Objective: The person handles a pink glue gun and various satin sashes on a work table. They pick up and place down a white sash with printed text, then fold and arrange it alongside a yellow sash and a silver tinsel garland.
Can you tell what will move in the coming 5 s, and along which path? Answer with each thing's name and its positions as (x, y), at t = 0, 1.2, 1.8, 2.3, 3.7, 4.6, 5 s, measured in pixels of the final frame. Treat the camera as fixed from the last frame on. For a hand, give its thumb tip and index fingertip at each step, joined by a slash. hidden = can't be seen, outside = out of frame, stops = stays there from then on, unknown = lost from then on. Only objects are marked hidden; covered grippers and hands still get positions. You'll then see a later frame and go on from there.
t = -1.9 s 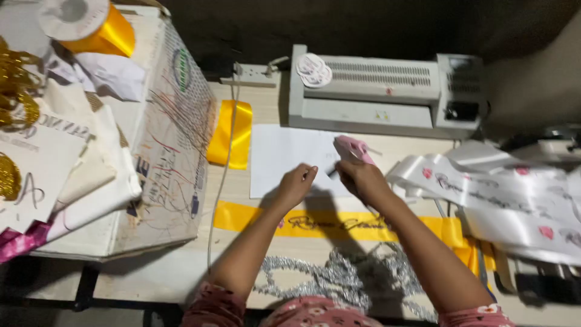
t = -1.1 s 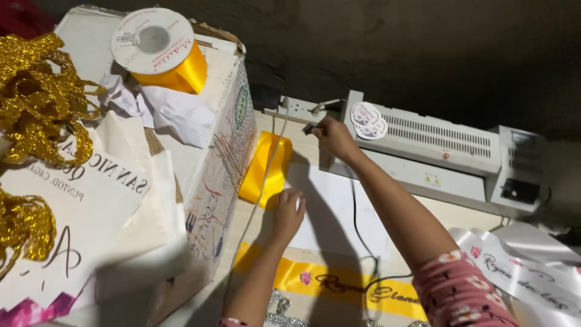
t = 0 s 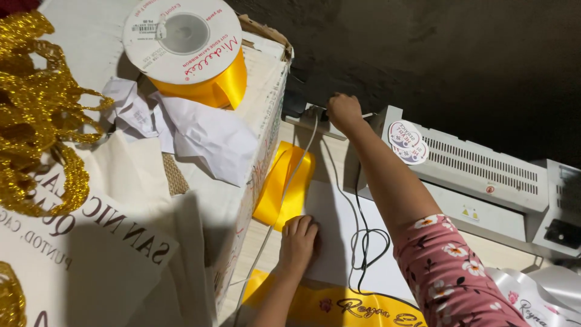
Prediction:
pink glue gun with black cord: hidden hidden hidden (430, 255) (427, 252) (411, 241) (409, 238)
left hand: (312, 233)/(315, 227) (314, 232)/(315, 224) (315, 231)/(316, 223) (310, 236)/(311, 229) (361, 272)/(348, 239) (357, 266)/(342, 235) (356, 264)/(342, 233)
right hand: (329, 112)/(333, 110) (332, 111)/(336, 106) (330, 115)/(333, 107) (401, 136)/(402, 117) (429, 277)/(429, 264) (412, 256)/(413, 247) (412, 255)/(415, 243)

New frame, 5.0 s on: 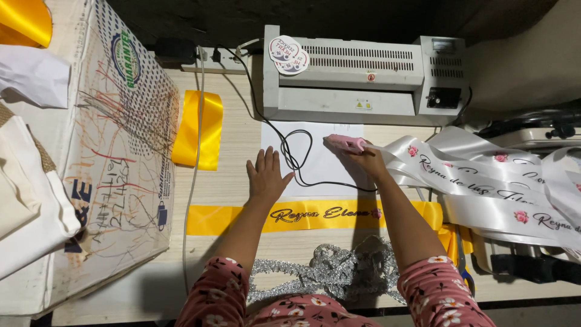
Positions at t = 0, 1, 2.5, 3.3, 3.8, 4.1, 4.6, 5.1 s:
pink glue gun with black cord: (348, 144) (433, 120) (349, 132) (344, 131) (308, 135) (281, 131) (287, 125) (283, 132)
left hand: (293, 174)/(275, 152) (272, 149)/(271, 147) (253, 148)/(254, 140) (257, 139)/(255, 130) (275, 146)/(271, 132) (288, 153)/(283, 139) (240, 154)/(238, 151) (226, 147)/(211, 132)
right hand: (347, 154)/(349, 144) (424, 130)/(424, 123) (351, 140)/(344, 140) (345, 153)/(339, 140) (309, 151)/(305, 147) (290, 146)/(287, 142) (286, 140)/(286, 137) (286, 148)/(289, 133)

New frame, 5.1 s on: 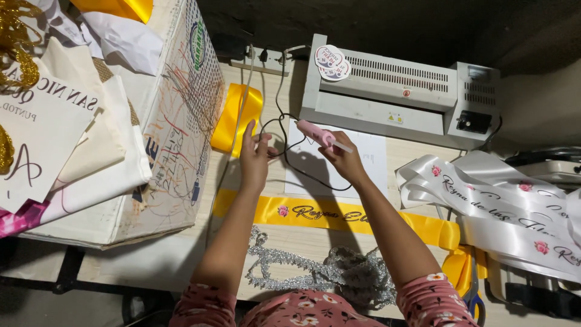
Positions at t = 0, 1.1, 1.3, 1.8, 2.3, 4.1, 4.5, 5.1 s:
pink glue gun with black cord: (317, 134) (293, 122) (283, 124) (270, 132) (254, 127) hidden (489, 128) (386, 137)
left hand: (266, 138)/(254, 122) (292, 154)/(284, 147) (289, 145)/(285, 140) (285, 141)/(277, 135) (272, 133)/(253, 117) (293, 135)/(296, 130) (273, 124)/(272, 120) (345, 197)/(343, 178)
right hand: (320, 148)/(325, 135) (303, 130)/(295, 127) (299, 131)/(291, 137) (289, 141)/(287, 139) (311, 139)/(309, 131) unknown

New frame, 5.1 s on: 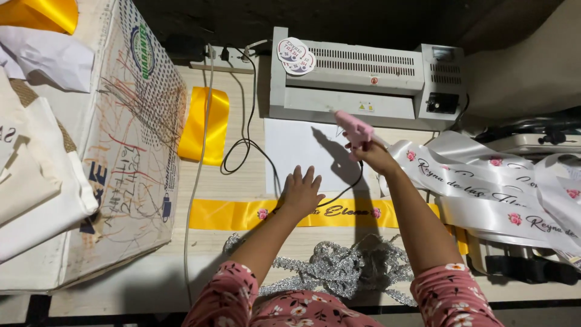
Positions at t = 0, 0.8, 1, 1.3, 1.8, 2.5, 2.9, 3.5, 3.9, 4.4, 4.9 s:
pink glue gun with black cord: (355, 129) (333, 137) (333, 136) (332, 136) (333, 136) (338, 135) (338, 135) (338, 135) (338, 135) (331, 128) (343, 90)
left hand: (323, 195)/(318, 175) (323, 194)/(320, 178) (323, 194)/(320, 177) (322, 194)/(319, 177) (321, 193)/(320, 178) (241, 201)/(239, 194) (239, 204)/(235, 197) (272, 195)/(273, 182) (277, 197)/(276, 186) (289, 200)/(285, 188) (305, 169)/(302, 174)
right hand: (354, 151)/(350, 135) (343, 149)/(337, 134) (339, 147)/(337, 138) (340, 146)/(338, 136) (341, 150)/(341, 137) (374, 199)/(375, 192) (381, 205)/(379, 196) (353, 194)/(352, 182) (363, 174)/(367, 170) (342, 138)/(344, 131) (351, 105)/(350, 97)

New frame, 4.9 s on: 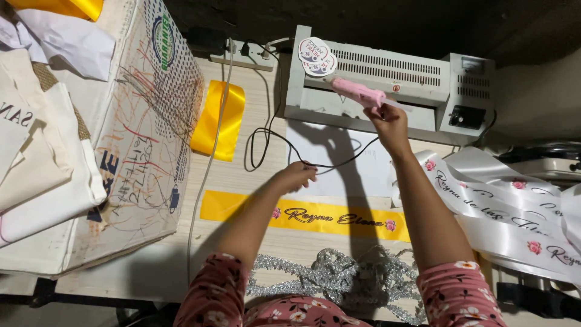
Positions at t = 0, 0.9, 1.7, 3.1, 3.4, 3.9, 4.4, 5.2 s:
pink glue gun with black cord: (361, 94) (325, 152) (325, 150) (327, 145) (327, 145) (340, 133) (343, 136) (349, 141)
left hand: (315, 170)/(311, 176) (302, 118)/(303, 119) (288, 173)/(287, 162) (239, 217)/(236, 203) (237, 219)/(235, 204) (237, 220)/(236, 205) (308, 179)/(305, 170) (299, 149)/(304, 141)
right hand: (368, 110)/(367, 102) (339, 155)/(337, 143) (343, 153)/(338, 141) (390, 212)/(397, 205) (364, 175)/(368, 161) (349, 144)/(351, 133) (347, 152)/(346, 140) (361, 152)/(362, 144)

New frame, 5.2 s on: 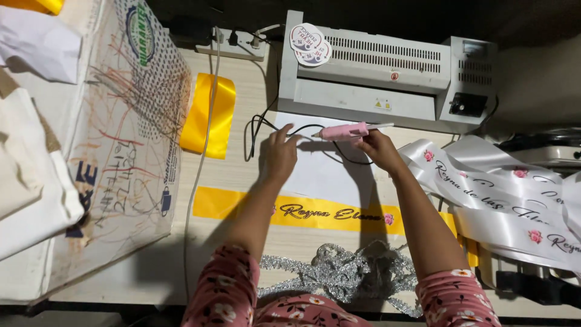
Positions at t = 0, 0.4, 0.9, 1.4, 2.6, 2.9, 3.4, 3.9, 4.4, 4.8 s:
pink glue gun with black cord: (345, 133) (340, 144) (336, 140) (334, 138) (333, 137) (329, 137) stops
left hand: (293, 144)/(298, 136) (297, 117)/(305, 114) (296, 123)/(303, 116) (284, 179)/(285, 167) (283, 177)/(285, 166) (285, 177)/(286, 166) (285, 180)/(286, 167) (248, 190)/(248, 181) (228, 215)/(223, 206) (242, 228)/(237, 216)
right hand: (357, 143)/(358, 135) (356, 150)/(355, 135) (352, 147)/(349, 131) (350, 147)/(355, 145) (349, 150)/(348, 144) (345, 151)/(347, 146) (348, 154)/(351, 141) (376, 172)/(380, 158) (390, 229)/(393, 221) (392, 235)/(397, 225)

